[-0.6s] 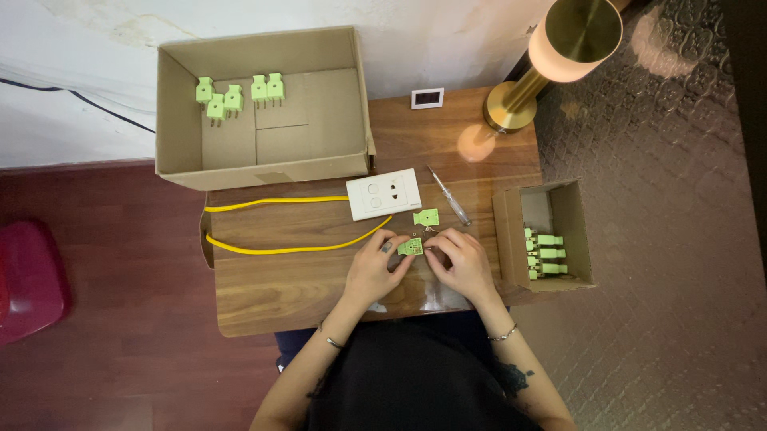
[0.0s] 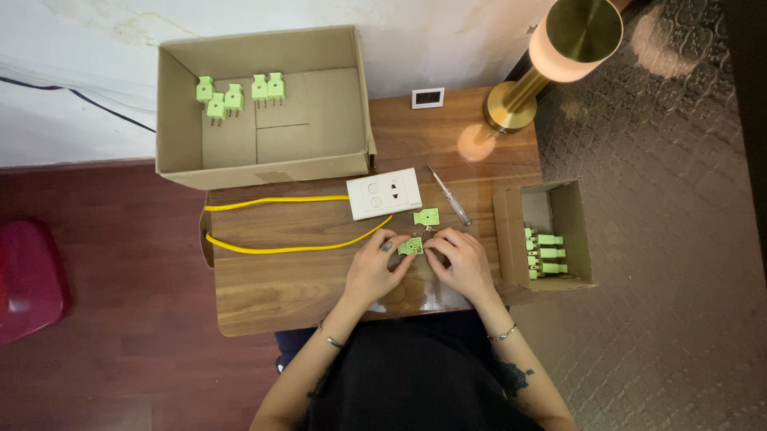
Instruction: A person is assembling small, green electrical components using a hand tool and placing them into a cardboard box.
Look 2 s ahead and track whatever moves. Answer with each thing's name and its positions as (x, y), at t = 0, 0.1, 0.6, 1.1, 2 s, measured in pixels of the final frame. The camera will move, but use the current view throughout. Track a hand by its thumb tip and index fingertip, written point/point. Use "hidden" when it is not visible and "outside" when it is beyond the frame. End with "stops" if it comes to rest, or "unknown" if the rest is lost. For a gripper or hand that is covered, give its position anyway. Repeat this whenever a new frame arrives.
left hand: (410, 258)/(409, 240) (410, 258)/(410, 241) (411, 258)/(408, 241) (412, 257)/(409, 241) (380, 234)/(384, 227)
right hand: (429, 252)/(426, 249) (429, 252)/(426, 249) (439, 241)/(437, 239) (439, 241)/(438, 238) (421, 257)/(420, 241)

